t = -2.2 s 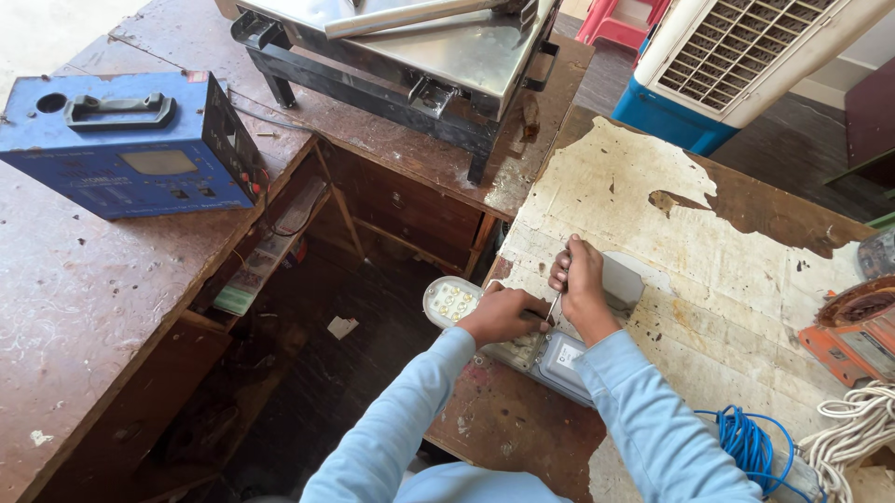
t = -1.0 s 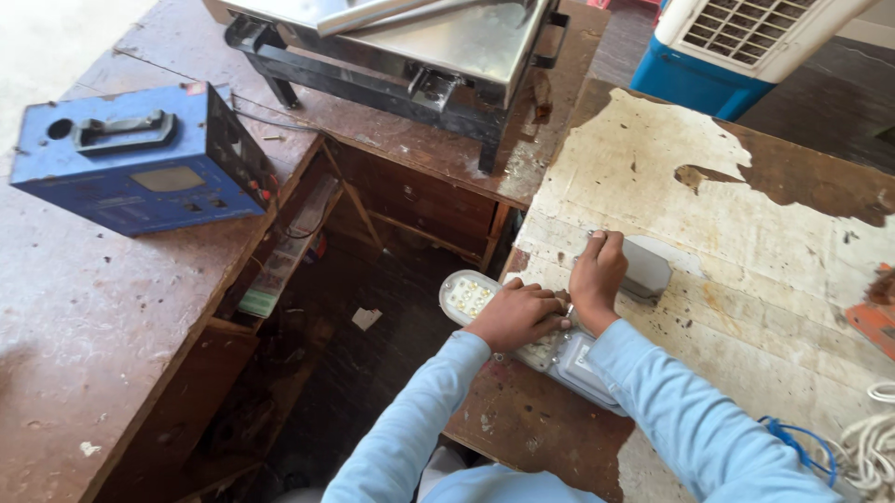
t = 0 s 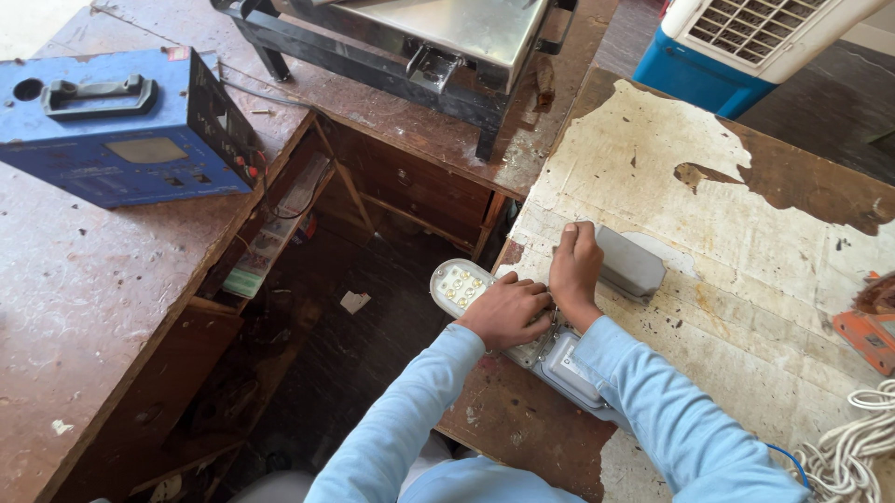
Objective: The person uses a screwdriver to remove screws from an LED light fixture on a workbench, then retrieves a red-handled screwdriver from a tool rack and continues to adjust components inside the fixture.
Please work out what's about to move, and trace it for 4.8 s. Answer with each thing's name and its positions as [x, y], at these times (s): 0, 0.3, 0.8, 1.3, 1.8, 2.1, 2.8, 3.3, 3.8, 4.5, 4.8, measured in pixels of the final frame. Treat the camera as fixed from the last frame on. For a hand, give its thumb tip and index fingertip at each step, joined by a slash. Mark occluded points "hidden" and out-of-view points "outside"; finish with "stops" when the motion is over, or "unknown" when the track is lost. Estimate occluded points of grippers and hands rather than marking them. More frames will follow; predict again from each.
small green-handled screwdriver: [567, 284] [566, 290] [565, 300] [548, 288] [532, 278] [524, 250] [569, 261] [563, 255] [541, 255] [590, 228] [559, 263]
left hand: [548, 318]/[540, 309] [549, 318]/[546, 310] [558, 335]/[548, 314] [547, 325]/[541, 320] [531, 313]/[518, 313] [539, 310]/[525, 304] [550, 296]/[547, 288] [549, 296]/[547, 284] [537, 307]/[530, 295] [532, 277]/[532, 275] [535, 263]/[529, 260]
right hand: [572, 219]/[568, 229] [583, 225]/[577, 238] [585, 231]/[578, 243] [564, 233]/[556, 245] [510, 225]/[508, 238] [499, 223]/[500, 235] [587, 204]/[587, 212] [569, 198]/[571, 205] [531, 203]/[530, 210] [575, 218]/[582, 219] [554, 269]/[558, 252]

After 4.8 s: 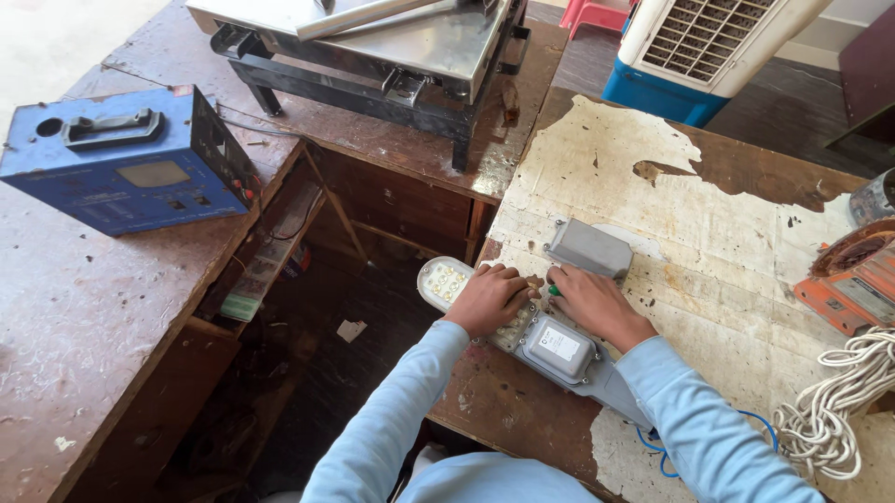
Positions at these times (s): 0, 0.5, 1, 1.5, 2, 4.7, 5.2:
left hand: [534, 294]/[528, 291] [520, 294]/[527, 288] [617, 291]/[632, 290] outside unknown
right hand: [553, 299]/[556, 281] [563, 298]/[570, 272] [616, 338]/[640, 315] outside unknown

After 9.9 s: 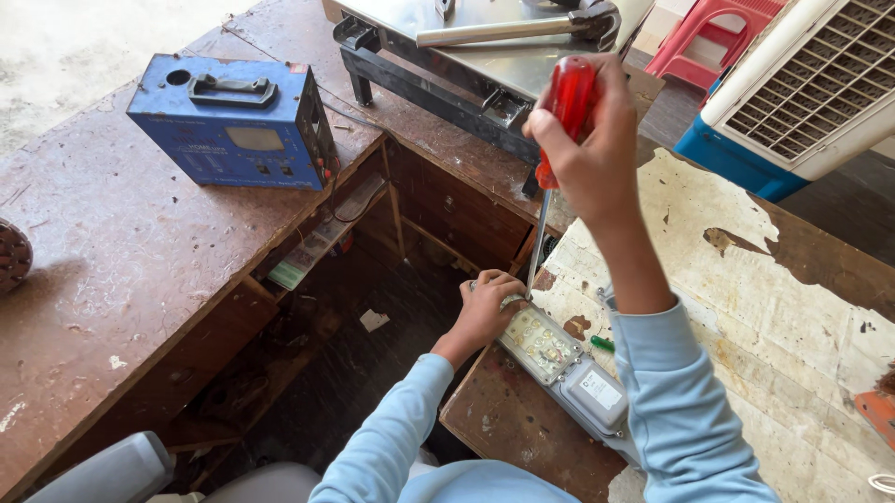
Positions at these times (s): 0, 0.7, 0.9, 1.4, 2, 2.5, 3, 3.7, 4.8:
long red-handled screwdriver: [550, 182] [545, 178] [550, 169] [546, 180] [542, 179] [545, 172] [552, 164] [549, 146] [532, 147]
grey LED light fixture: [582, 383] [576, 374] [576, 364] stops
left hand: [527, 307]/[527, 295] [530, 294]/[531, 279] [539, 261]/[551, 240] [539, 243]/[526, 242] [547, 234]/[535, 232] [546, 227]/[518, 227] [529, 112]/[545, 89] [583, 155]/[562, 154] [569, 148]/[569, 154]
right hand: [539, 106]/[560, 81] [546, 115]/[545, 98] [591, 85]/[540, 102] [587, 96]/[538, 124] [596, 94]/[531, 130] [586, 82]/[569, 64] [597, 36]/[551, 78] [566, 41]/[552, 48] [515, 9]/[512, 58]

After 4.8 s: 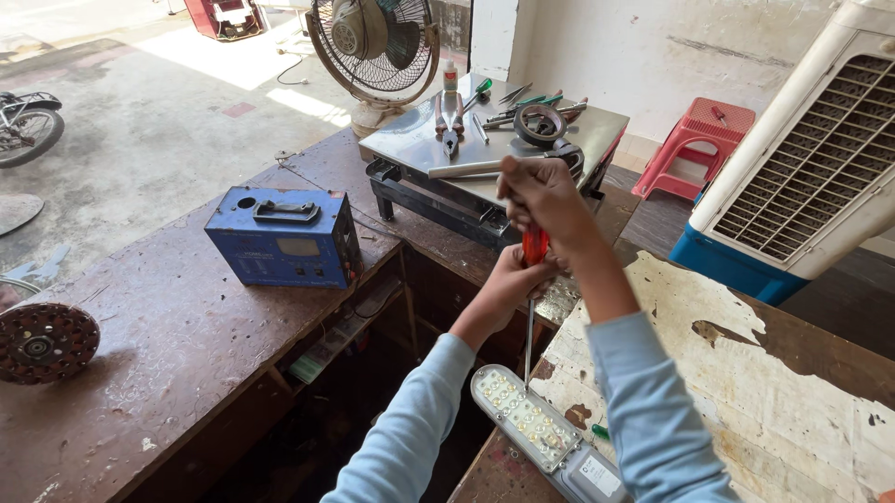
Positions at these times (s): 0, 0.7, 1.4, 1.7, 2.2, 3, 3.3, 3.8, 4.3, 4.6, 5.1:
long red-handled screwdriver: [534, 265] [542, 278] [540, 281] [534, 294] [545, 290] [611, 266] [600, 276] [589, 282] [593, 296] [560, 296] [561, 306]
grey LED light fixture: [580, 464] [580, 464] [580, 464] [580, 464] [580, 464] [580, 464] [580, 464] [580, 464] [580, 464] [582, 482] [570, 487]
left hand: [567, 266]/[569, 271] [549, 338]/[558, 333] [548, 376]/[539, 367] [531, 395]/[526, 384] [529, 393]/[520, 386] [524, 393]/[517, 392] [532, 390]/[516, 387] [591, 410]/[574, 415] [581, 405]/[573, 390] [512, 402]/[515, 391] [489, 419]/[503, 410]
right hand: [511, 166]/[512, 199] [572, 184]/[527, 209] [562, 236]/[525, 240] [551, 277]/[524, 267] [547, 293]/[535, 292] [612, 270]/[592, 272] [605, 278]/[585, 278] [591, 284]/[574, 285] [594, 296]/[578, 298] [564, 300]/[547, 304] [568, 301]/[551, 322]

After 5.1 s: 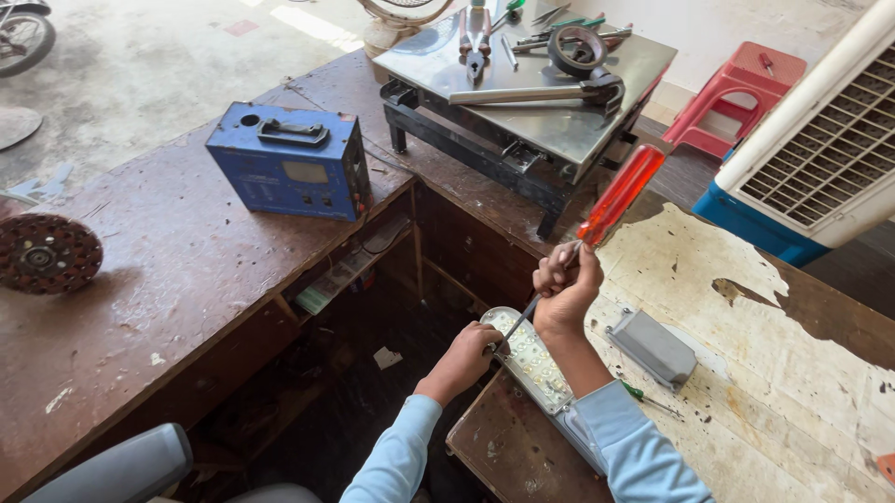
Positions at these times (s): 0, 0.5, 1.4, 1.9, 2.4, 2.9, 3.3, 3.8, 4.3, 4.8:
long red-handled screwdriver: [580, 245] [570, 242] [542, 246] [504, 268] [507, 266] [512, 253] [519, 237] [510, 251] [500, 258] [520, 247]
left hand: [493, 354]/[507, 347] [501, 355]/[512, 344] [502, 359]/[511, 347] [517, 317]/[518, 322] [517, 321]/[518, 321] [521, 314]/[520, 319] [529, 352]/[510, 298] [518, 309]/[489, 319] [521, 311]/[492, 318] [511, 317]/[493, 299]
right hand: [588, 239]/[567, 261] [580, 237]/[559, 263] [551, 238]/[536, 267] [524, 245]/[482, 225] [473, 216]/[482, 209] [475, 210]/[495, 222] [491, 167]/[517, 159] [481, 191]/[495, 189] [474, 238]/[472, 222] [540, 180]/[508, 212]

